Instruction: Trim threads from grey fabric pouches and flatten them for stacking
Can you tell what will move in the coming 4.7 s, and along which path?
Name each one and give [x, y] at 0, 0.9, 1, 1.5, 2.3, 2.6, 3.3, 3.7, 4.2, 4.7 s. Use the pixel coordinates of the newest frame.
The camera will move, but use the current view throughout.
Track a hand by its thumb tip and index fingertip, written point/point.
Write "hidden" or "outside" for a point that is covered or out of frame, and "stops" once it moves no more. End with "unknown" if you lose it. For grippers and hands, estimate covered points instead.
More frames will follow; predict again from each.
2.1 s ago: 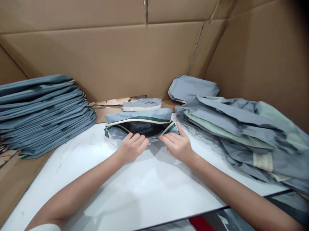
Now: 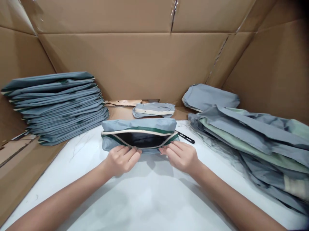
grey zip pouch with green panel: [140, 135] [146, 132] [146, 132] [135, 133] [143, 133] [142, 136] [144, 133] [146, 135] [145, 135] [150, 137]
left hand: [138, 153]/[138, 152] [119, 147]/[122, 146] [118, 144]/[121, 144] [113, 143]/[115, 145] [113, 144]/[118, 143] [118, 151]/[121, 148] [127, 141]/[130, 137] [127, 134]/[130, 133] [134, 135]/[142, 132] [144, 142]/[145, 140]
right hand: [163, 150]/[173, 156] [177, 144]/[173, 142] [176, 144]/[173, 142] [173, 147]/[172, 144] [182, 145]/[177, 143] [169, 143]/[167, 126] [166, 136]/[164, 136] [169, 132]/[173, 138] [169, 137]/[161, 134] [166, 141]/[163, 139]

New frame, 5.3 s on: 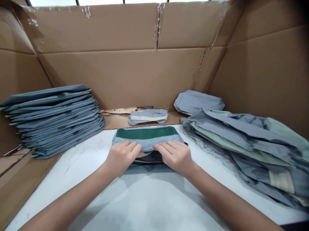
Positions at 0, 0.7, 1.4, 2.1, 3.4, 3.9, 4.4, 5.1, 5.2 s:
grey zip pouch with green panel: [147, 144] [157, 145] [163, 155] [157, 154] [149, 144] [150, 146] [140, 141] [143, 137] [143, 137]
left hand: [141, 150]/[135, 151] [132, 152]/[138, 143] [133, 148]/[132, 144] [116, 142]/[120, 147] [117, 143]/[123, 143] [125, 141]/[124, 140] [130, 152]/[132, 150] [125, 149]/[134, 146] [127, 150]/[134, 145]
right hand: [160, 147]/[157, 146] [169, 140]/[165, 140] [169, 126]/[167, 127] [160, 126]/[160, 127] [175, 145]/[170, 143] [172, 146]/[175, 143] [169, 151]/[158, 150] [170, 148]/[157, 148] [170, 148]/[157, 148]

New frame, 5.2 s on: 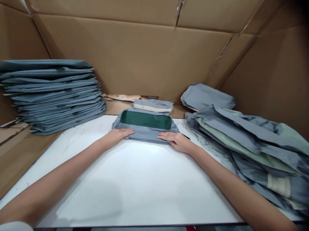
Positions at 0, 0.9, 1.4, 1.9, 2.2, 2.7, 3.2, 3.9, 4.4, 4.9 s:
grey zip pouch with green panel: [145, 126] [145, 124] [143, 126] [143, 126] [139, 124] [138, 121] [140, 120] [135, 124] [135, 127] [134, 131]
left hand: [128, 137]/[135, 133] [127, 138]/[137, 137] [139, 141]/[143, 135] [141, 142]/[148, 139] [141, 141]/[145, 135] [140, 137]/[150, 131] [135, 126]/[139, 127] [134, 121]/[133, 126] [135, 120]/[132, 124] [137, 118]/[139, 119]
right hand: [171, 140]/[158, 139] [158, 141]/[153, 140] [156, 144]/[146, 138] [165, 134]/[158, 130] [175, 135]/[166, 128] [170, 127]/[165, 125] [169, 126]/[164, 124] [159, 137]/[155, 129] [156, 141]/[155, 132] [161, 134]/[159, 135]

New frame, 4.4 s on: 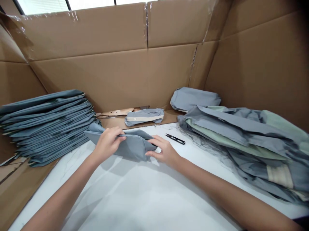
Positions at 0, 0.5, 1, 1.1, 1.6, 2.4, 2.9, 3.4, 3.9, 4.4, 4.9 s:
grey zip pouch with green panel: [125, 142] [124, 147] [122, 154] [124, 155] [128, 153] [119, 152] [114, 153] [116, 154] [120, 154] [122, 150] [130, 146]
left hand: [124, 136]/[122, 140] [124, 134]/[127, 134] [132, 142]/[135, 140] [134, 145]/[135, 142] [116, 148]/[118, 145] [108, 139]/[113, 143] [105, 146]/[113, 148] [110, 152]/[113, 146] [101, 150]/[104, 149] [97, 154]/[101, 148] [98, 156]/[102, 150]
right hand: [147, 152]/[145, 143] [150, 145]/[149, 146] [150, 145]/[145, 138] [152, 146]/[146, 140] [156, 142]/[150, 140] [126, 147]/[128, 145] [128, 144]/[121, 141] [132, 140]/[132, 143] [137, 138]/[136, 141] [140, 136]/[139, 138] [122, 150]/[122, 146]

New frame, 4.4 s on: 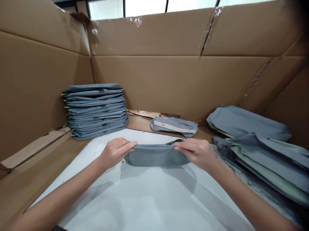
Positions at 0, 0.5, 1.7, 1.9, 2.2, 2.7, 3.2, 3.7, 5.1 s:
grey zip pouch with green panel: [156, 154] [167, 152] [173, 156] [173, 154] [166, 150] [165, 145] [157, 149] [165, 151] [178, 162]
left hand: [131, 148]/[136, 144] [132, 150]/[140, 147] [139, 159]/[144, 155] [131, 153]/[136, 146] [136, 156]/[140, 149] [135, 153]/[137, 150] [129, 160]/[146, 145] [136, 153]/[141, 148] [135, 157]/[137, 159]
right hand: [178, 146]/[175, 147] [158, 154]/[156, 149] [148, 155]/[141, 147] [148, 155]/[145, 151] [151, 155]/[150, 158] [148, 159]/[149, 159] [149, 150]/[146, 145] [149, 149]/[145, 146] [153, 147]/[154, 147]

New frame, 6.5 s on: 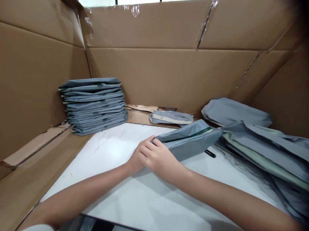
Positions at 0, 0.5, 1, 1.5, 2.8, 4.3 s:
grey zip pouch with green panel: [182, 142] [180, 141] [188, 146] [186, 149] [189, 147] [177, 142]
left hand: [154, 142]/[161, 143] [153, 150]/[153, 152] [153, 153]/[156, 151] [153, 150]/[153, 154] [150, 151]/[150, 152] [153, 139]/[161, 136]
right hand: [143, 152]/[143, 155] [143, 145]/[136, 149] [147, 152]/[148, 153] [155, 140]/[160, 145] [177, 133]/[186, 139] [215, 140]/[206, 137]

